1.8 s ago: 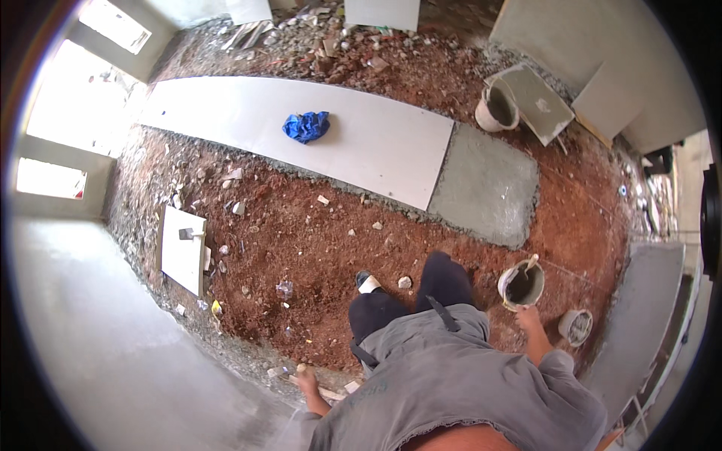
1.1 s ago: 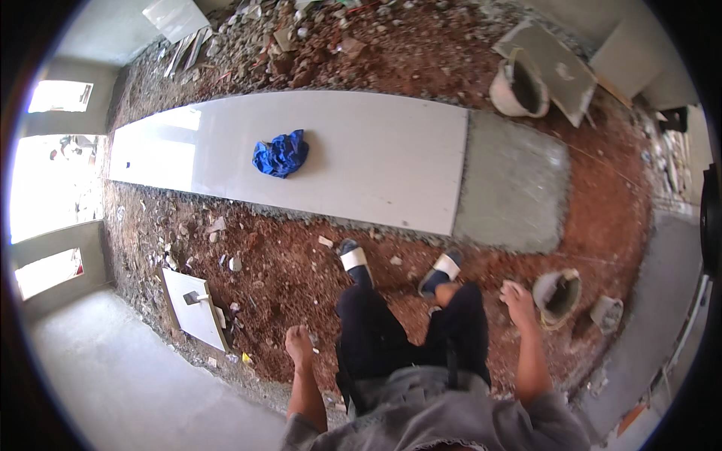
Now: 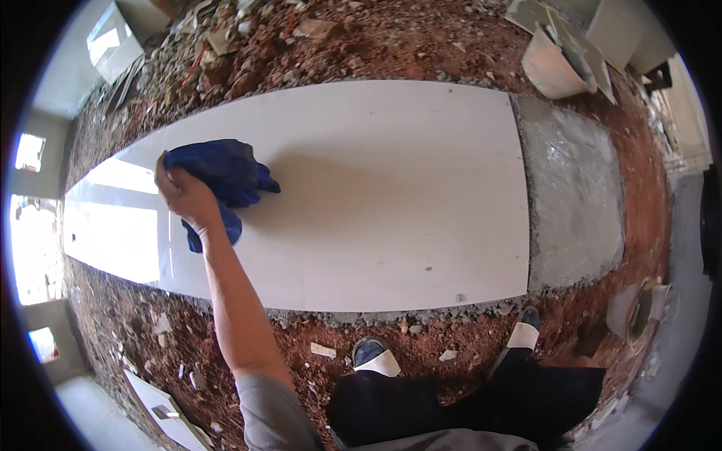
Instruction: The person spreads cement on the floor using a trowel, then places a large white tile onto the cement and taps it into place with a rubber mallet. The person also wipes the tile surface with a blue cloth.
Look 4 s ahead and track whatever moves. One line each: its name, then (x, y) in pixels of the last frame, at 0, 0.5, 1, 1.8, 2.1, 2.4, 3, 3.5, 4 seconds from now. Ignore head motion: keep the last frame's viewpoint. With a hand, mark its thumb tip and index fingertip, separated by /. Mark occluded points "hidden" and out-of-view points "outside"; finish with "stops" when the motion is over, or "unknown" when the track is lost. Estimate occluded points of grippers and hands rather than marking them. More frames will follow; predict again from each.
blue cloth: (222, 180) (403, 153) (438, 154) (456, 149) (452, 151) (455, 152) (451, 133) (465, 190) (466, 249)
left hand: (172, 167)/(165, 154) (463, 144)/(464, 139) (477, 140)/(473, 133) (490, 90)/(477, 80) (488, 89)/(471, 76) (489, 94)/(472, 82) (496, 126)/(479, 124) (508, 190)/(493, 190) (509, 255)/(497, 255)
right hand: (544, 362)/(546, 358) (557, 375)/(556, 378) (583, 275)/(581, 270) (557, 379)/(554, 386) (554, 383)/(546, 389) (555, 378)/(547, 388) (561, 348)/(551, 353) (567, 309)/(559, 309) (568, 302)/(556, 300)

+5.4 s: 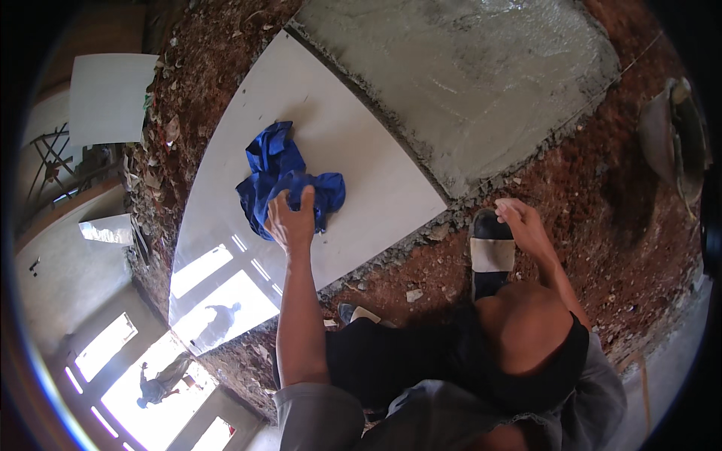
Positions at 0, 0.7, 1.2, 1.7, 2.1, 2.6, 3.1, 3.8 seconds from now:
blue cloth: (284, 180) (276, 158) (288, 124) (286, 113) (288, 117) (272, 130) (301, 160) (339, 211)
left hand: (298, 193)/(286, 194) (258, 121)/(248, 114) (285, 36)/(267, 42) (284, 32)/(263, 45) (296, 44)/(278, 59) (320, 68)/(306, 79) (359, 105)/(347, 117) (407, 161)/(395, 171)
right hand: (504, 205)/(498, 204) (536, 221)/(529, 222) (562, 261)/(557, 274) (562, 258)/(558, 271) (556, 254)/(550, 265) (553, 248)/(546, 252) (550, 240)/(541, 240) (546, 237)/(535, 236)

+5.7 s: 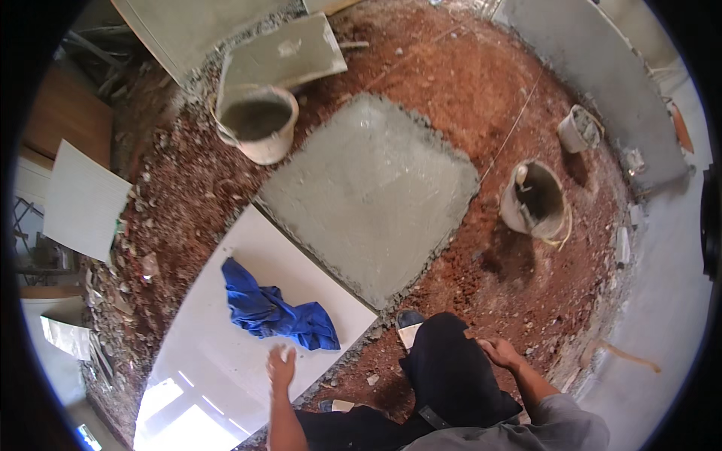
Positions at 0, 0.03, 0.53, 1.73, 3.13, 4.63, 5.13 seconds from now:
left hand: (293, 350)/(281, 345) (293, 359)/(283, 356) outside (572, 249)/(563, 267) (579, 80)/(580, 88) (351, 90)/(359, 104) (314, 93)/(328, 103)
right hand: (479, 342)/(478, 345) (490, 348)/(490, 349) (578, 385)/(570, 391) (660, 214)/(655, 219) outside (300, 8)/(306, 11) (293, 18)/(299, 25)

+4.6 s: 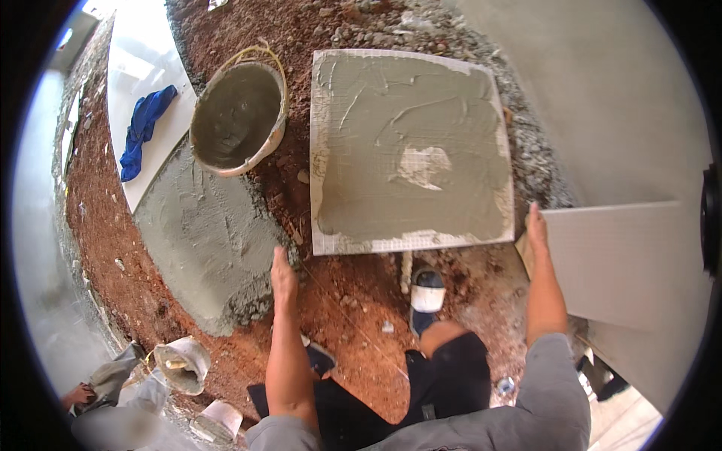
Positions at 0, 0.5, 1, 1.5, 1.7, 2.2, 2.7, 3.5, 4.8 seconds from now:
large white tile with mortared back: (411, 152) (408, 153) (461, 192) (449, 167) (352, 114) (255, 128) (165, 240) (121, 280) (132, 284)
left hand: (276, 250)/(283, 252) (292, 198)/(307, 211) (343, 236)/(367, 240) (313, 222)/(356, 216) (275, 205)/(316, 190) (267, 202)/(306, 191) (137, 274)/(141, 244) unknown
right hand: (532, 203)/(532, 211) (527, 185)/(521, 192) (620, 271)/(614, 259) unknown

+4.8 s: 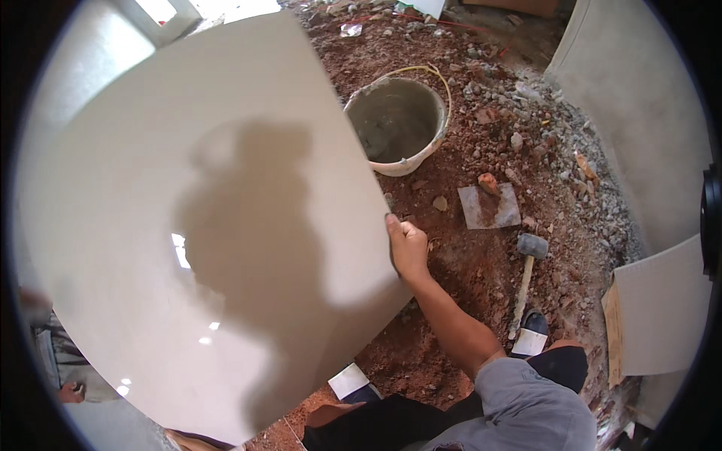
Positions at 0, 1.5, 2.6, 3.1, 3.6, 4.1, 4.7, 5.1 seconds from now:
large white tile with mortared back: (214, 231) (328, 238) (325, 235) (327, 242) (325, 242) (323, 233) stops
left hand: (172, 430)/(169, 434) (228, 327)/(250, 333) (226, 316)/(249, 324) (222, 318)/(241, 328) (222, 317)/(241, 330) (236, 296)/(216, 296) (309, 254)/(279, 241) (306, 250)/(275, 237)
right hand: (388, 218)/(390, 241) (432, 218)/(422, 244) (414, 212)/(405, 239) (414, 220)/(415, 238) (404, 215)/(408, 233) (393, 212)/(401, 206) (444, 252)/(460, 242) (528, 296)/(541, 295)

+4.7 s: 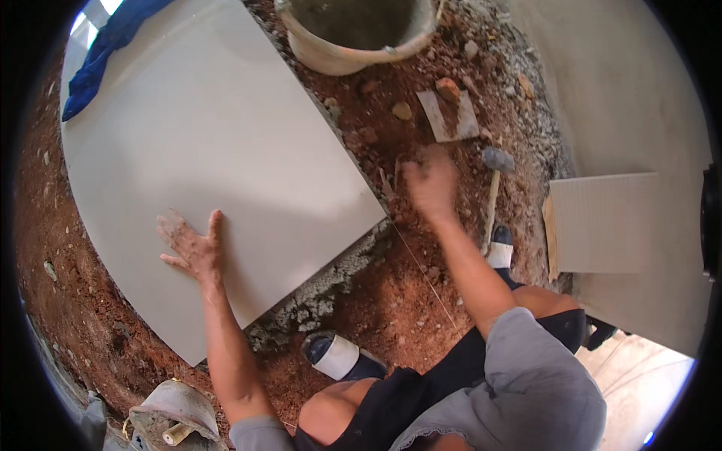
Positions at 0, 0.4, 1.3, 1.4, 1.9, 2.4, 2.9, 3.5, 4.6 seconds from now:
rubber mallet: (495, 184) (495, 177) (230, 190) (223, 190) (207, 183) (244, 159) (197, 176) (122, 130) (94, 143)
left hand: (218, 214)/(169, 209) (211, 208)/(163, 205) (236, 197)/(182, 197) (235, 195)/(179, 196) unknown
right hand: (411, 173)/(425, 159) (482, 209)/(493, 207) (296, 196)/(309, 184) (291, 194)/(306, 187) (281, 199)/(293, 188) (314, 198)/(323, 192) (263, 197)/(268, 184) (186, 156)/(200, 145) (152, 153)/(170, 146)

